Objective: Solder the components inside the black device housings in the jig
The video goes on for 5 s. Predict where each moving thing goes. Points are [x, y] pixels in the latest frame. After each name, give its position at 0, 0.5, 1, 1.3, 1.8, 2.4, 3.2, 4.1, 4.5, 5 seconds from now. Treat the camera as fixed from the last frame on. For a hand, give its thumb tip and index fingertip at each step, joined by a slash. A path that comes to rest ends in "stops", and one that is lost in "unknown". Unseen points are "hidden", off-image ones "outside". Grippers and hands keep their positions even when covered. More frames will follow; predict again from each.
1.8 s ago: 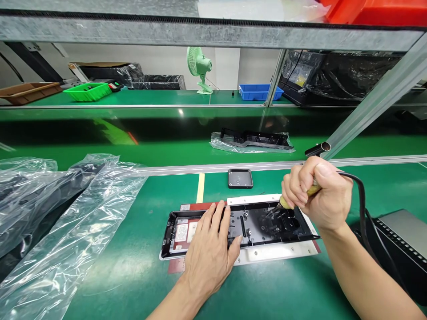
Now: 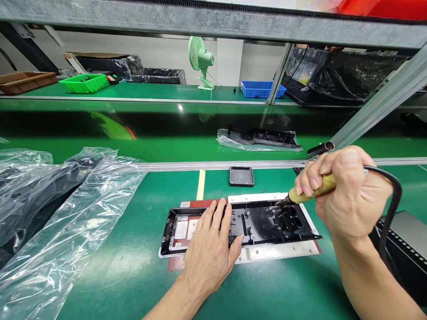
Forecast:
yellow-handled soldering iron: [308, 188] [309, 194] [287, 210] [279, 212] [275, 213] [279, 213] [289, 204] stops
left hand: [239, 233]/[231, 205] [237, 232]/[231, 205] [234, 231]/[231, 206] stops
right hand: [335, 149]/[327, 178] [355, 146]/[334, 180] [312, 162]/[305, 194] [302, 165]/[295, 197] [291, 170]/[285, 200] [277, 175]/[276, 207] [271, 184]/[268, 216] [272, 182]/[269, 211] [271, 182]/[266, 208] [267, 185]/[268, 210]

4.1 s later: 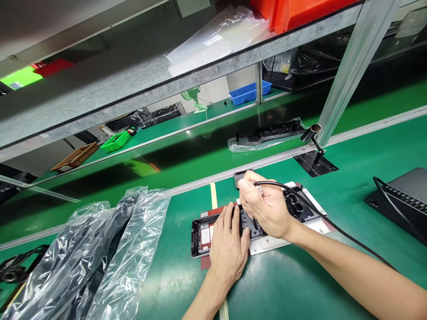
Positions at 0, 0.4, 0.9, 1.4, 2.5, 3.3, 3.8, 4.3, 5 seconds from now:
yellow-handled soldering iron: [258, 193] [259, 192] [258, 193] [258, 191] [257, 193] [256, 194] [253, 205] [252, 191] [253, 191]
left hand: [244, 227]/[240, 209] [245, 227]/[241, 208] [245, 227]/[241, 209] [246, 227]/[242, 208] [246, 227]/[241, 208] [246, 227]/[240, 208] [235, 216]/[240, 198] unknown
right hand: [238, 182]/[249, 202] [239, 182]/[247, 200] [236, 184]/[249, 201] [238, 181]/[249, 200] [236, 184]/[249, 205] [238, 183]/[249, 208] [242, 180]/[235, 203] [240, 181]/[223, 186] [234, 186]/[223, 195]

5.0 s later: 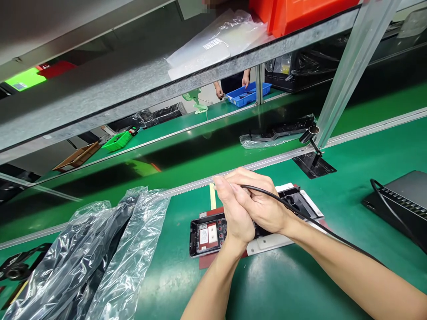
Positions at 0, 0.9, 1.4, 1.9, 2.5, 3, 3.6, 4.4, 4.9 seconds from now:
left hand: [216, 178]/[247, 193] [224, 175]/[254, 200] [223, 177]/[249, 202] [226, 178]/[246, 203] [230, 177]/[252, 202] [230, 178]/[246, 203] stops
right hand: [230, 188]/[219, 197] [234, 188]/[226, 200] [234, 189]/[228, 200] [235, 189]/[229, 200] [237, 189]/[228, 198] [236, 189]/[230, 199] stops

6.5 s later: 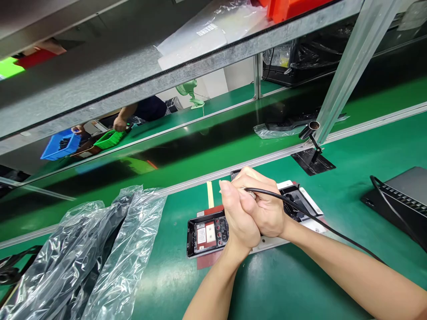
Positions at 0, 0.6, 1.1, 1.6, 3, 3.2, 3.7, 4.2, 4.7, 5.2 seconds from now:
left hand: [225, 181]/[241, 204] [224, 179]/[241, 205] [224, 180]/[245, 206] [225, 181]/[242, 206] [227, 180]/[241, 205] [224, 181]/[242, 204] [224, 181]/[244, 207] [227, 181]/[253, 206] [227, 185]/[250, 208] [219, 189]/[255, 207]
right hand: [235, 192]/[226, 203] [234, 192]/[227, 203] [236, 190]/[228, 202] [235, 191]/[228, 202] [235, 192]/[229, 202] [235, 193]/[230, 203] [235, 192]/[230, 203] [234, 192]/[229, 203] [235, 193]/[225, 201] [233, 193]/[215, 197]

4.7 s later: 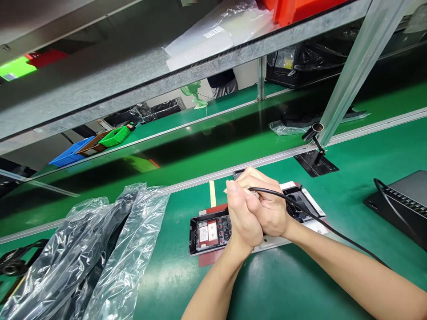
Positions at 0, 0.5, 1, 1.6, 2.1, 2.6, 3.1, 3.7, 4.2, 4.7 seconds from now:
yellow-handled soldering iron: [254, 195] [251, 197] [248, 208] [242, 209] [237, 214] stops
left hand: [233, 183]/[254, 206] [225, 187]/[258, 206] [237, 217]/[240, 204] [249, 233]/[244, 212] stops
right hand: [240, 191]/[229, 199] [238, 191]/[220, 195] [240, 186]/[238, 207] [238, 182]/[247, 204] [236, 184]/[244, 208] [235, 184]/[244, 208] [233, 185]/[246, 207] [235, 183]/[248, 205] stops

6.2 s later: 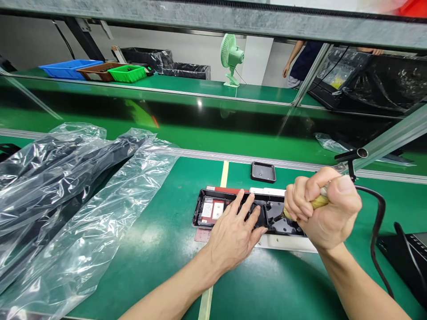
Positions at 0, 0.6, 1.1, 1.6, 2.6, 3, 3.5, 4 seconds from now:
yellow-handled soldering iron: [306, 205] [306, 205] [308, 206] [315, 205] [318, 207] [319, 207] [327, 187] [325, 191]
right hand: [333, 171]/[316, 200] [334, 169]/[316, 201] [332, 172]/[316, 202] [330, 173]/[315, 202] [327, 177]/[317, 205] [335, 177]/[326, 206] [366, 145]/[343, 179] [356, 149]/[340, 181]

